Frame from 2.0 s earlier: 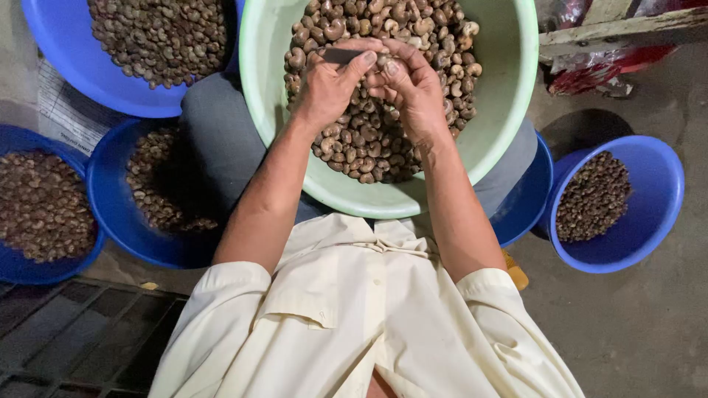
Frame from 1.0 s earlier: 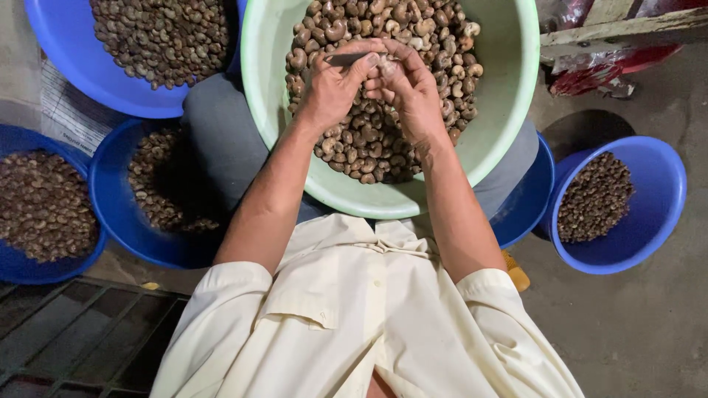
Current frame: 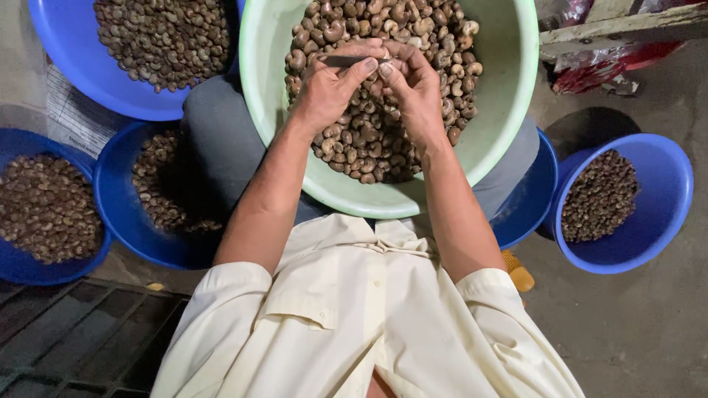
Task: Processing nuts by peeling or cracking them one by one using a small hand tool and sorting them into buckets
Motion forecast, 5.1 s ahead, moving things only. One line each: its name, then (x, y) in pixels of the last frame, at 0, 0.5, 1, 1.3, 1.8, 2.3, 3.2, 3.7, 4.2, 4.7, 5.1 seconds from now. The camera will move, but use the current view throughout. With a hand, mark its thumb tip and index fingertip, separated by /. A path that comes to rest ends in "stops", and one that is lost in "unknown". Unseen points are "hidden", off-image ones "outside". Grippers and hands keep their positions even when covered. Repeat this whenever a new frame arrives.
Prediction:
small dark metal knife: (344, 61) (342, 58) (344, 59) (342, 59) (337, 50) (323, 42) (326, 42) (339, 49) (340, 53) stops
brown cashew nut: (386, 64) (383, 59) (382, 61) (384, 57) (408, 53) (548, 174) hidden hidden hidden hidden hidden
left hand: (373, 66)/(382, 56) (369, 58)/(378, 45) (367, 61)/(376, 53) (372, 61)/(382, 50) (367, 51)/(375, 39) (351, 39)/(356, 28) (351, 41)/(355, 26) (361, 49)/(366, 39) (365, 53)/(373, 43) stops
right hand: (382, 69)/(384, 47) (379, 72)/(382, 51) (377, 72)/(379, 54) (386, 68)/(386, 53) (404, 61)/(404, 44) (550, 176)/(563, 169) (356, 102)/(356, 82) (375, 62)/(372, 56) (381, 62)/(379, 38) (375, 69)/(379, 43) (374, 68)/(374, 54)

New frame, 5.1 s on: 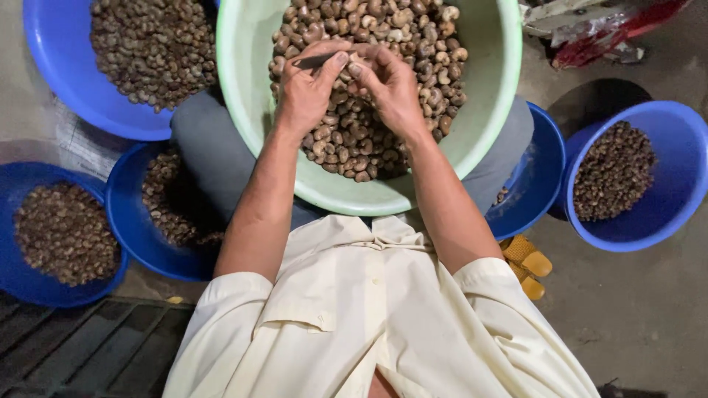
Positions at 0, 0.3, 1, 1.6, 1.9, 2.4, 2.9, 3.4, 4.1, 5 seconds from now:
small dark metal knife: (319, 61) (317, 60) (315, 59) (301, 49) (301, 46) (284, 44) (300, 42) (317, 56) (312, 56) (319, 62)
brown cashew nut: (354, 60) (352, 58) (361, 51) (558, 133) hidden hidden hidden hidden hidden hidden
left hand: (341, 59)/(347, 48) (341, 59)/(348, 47) (344, 58)/(350, 44) (327, 44)/(332, 34) (324, 43)/(328, 32) (308, 36)/(322, 34) (319, 38)/(327, 28) (338, 56)/(345, 44) (337, 54)/(347, 41) (347, 61)/(356, 50)
right hand: (353, 69)/(352, 54) (353, 71)/(352, 53) (359, 63)/(358, 41) (550, 138)/(573, 123) (493, 169)/(523, 151) (445, 95)/(440, 60) (348, 106)/(345, 89) (348, 66)/(350, 37) (349, 66)/(356, 35) (363, 57)/(350, 50)

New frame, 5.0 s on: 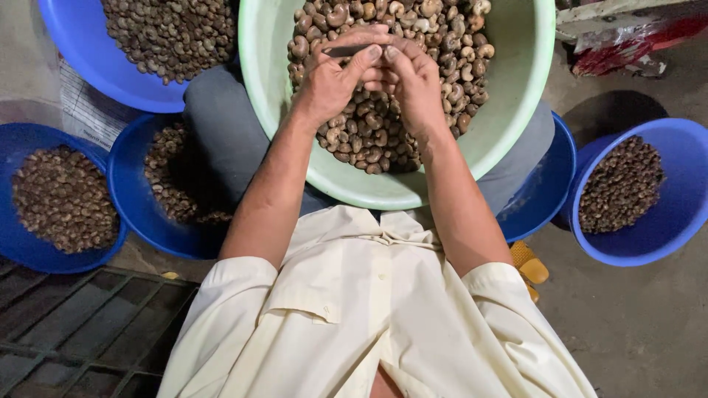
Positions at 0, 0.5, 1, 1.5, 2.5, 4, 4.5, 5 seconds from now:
small dark metal knife: (347, 51) (348, 51) (330, 33) (308, 27) (337, 39) (340, 46) stops
brown cashew nut: (386, 51) (389, 50) (592, 117) hidden hidden hidden hidden hidden
left hand: (377, 53)/(387, 41) (375, 51)/(385, 42) (354, 31)/(361, 15) (334, 21)/(339, 10) (362, 42)/(369, 27) (369, 47)/(379, 33) stops
right hand: (391, 50)/(378, 40) (396, 51)/(384, 42) (589, 123)/(595, 117) (535, 114)/(545, 98) (390, 48)/(388, 22) (380, 52)/(406, 32) (379, 52)/(398, 27) (386, 48)/(378, 39)

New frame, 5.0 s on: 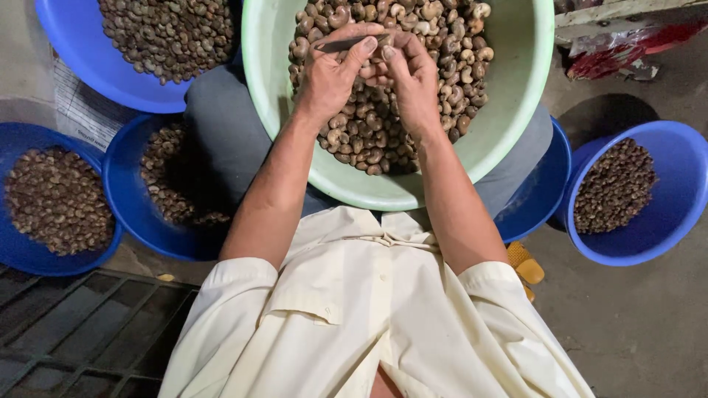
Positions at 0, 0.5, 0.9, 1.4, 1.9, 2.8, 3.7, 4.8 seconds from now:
small dark metal knife: (344, 44) (337, 44) (339, 47) (319, 26) (302, 22) (317, 29) (348, 48) (346, 46)
brown cashew nut: (386, 41) (379, 46) (393, 38) (584, 127) hidden hidden hidden hidden
brown cashew nut: hidden hidden hidden hidden hidden (369, 51) (391, 56) (391, 50)
left hand: (371, 45)/(379, 32) (366, 41)/(374, 27) (372, 46)/(380, 26) (348, 25)/(353, 7) (332, 17)/(341, 5) (349, 26)/(356, 13) (376, 52)/(386, 45) (376, 52)/(385, 44)
right hand: (387, 48)/(379, 39) (382, 54)/(383, 37) (400, 44)/(389, 32) (582, 133)/(589, 127) (545, 125)/(557, 114) (370, 61)/(367, 51) (378, 68)/(391, 28) (392, 57)/(388, 30)

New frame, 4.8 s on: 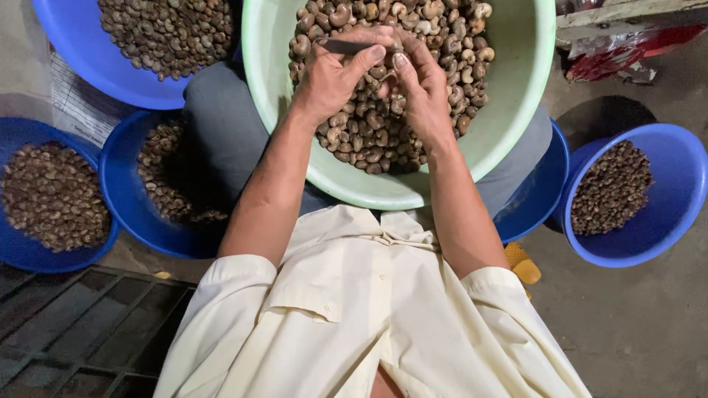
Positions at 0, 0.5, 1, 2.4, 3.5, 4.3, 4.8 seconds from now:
small dark metal knife: (351, 48) (358, 51) (353, 47) (349, 46) (333, 31) (321, 28) (335, 33)
brown cashew nut: (395, 52) (395, 57) (393, 53) (398, 47) (553, 169) hidden hidden
left hand: (380, 54)/(390, 46) (383, 58)/(391, 46) (382, 53)/(389, 39) (380, 48)/(389, 35) (361, 32)/(366, 17) (349, 29)/(352, 12) (356, 35)/(362, 18)
right hand: (395, 59)/(392, 32) (394, 67)/(396, 40) (389, 66)/(388, 49) (404, 60)/(408, 41) (565, 167)/(557, 165) (358, 93)/(350, 72) (374, 60)/(377, 57)

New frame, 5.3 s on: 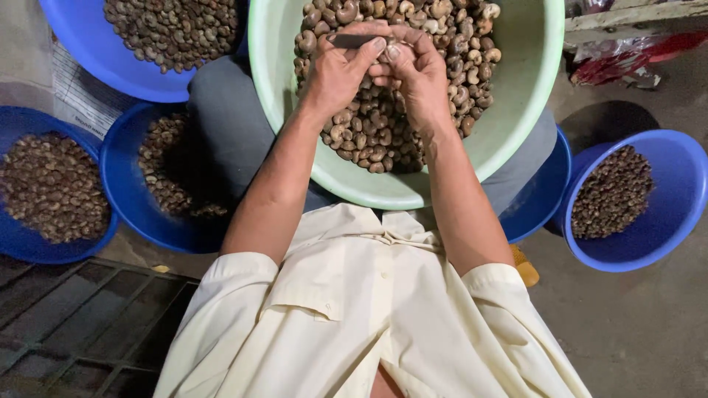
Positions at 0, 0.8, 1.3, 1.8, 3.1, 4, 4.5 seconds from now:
left hand: (378, 46)/(385, 31) (379, 42)/(389, 31) (379, 42)/(389, 29) (384, 52)/(391, 41) (365, 35)/(372, 20) (372, 42)/(380, 27) (388, 56)/(398, 45)
right hand: (391, 52)/(393, 31) (399, 50)/(401, 27) (398, 50)/(400, 30) (386, 54)/(405, 27) (553, 151)/(571, 140) (385, 66)/(392, 57) (403, 56)/(396, 45)

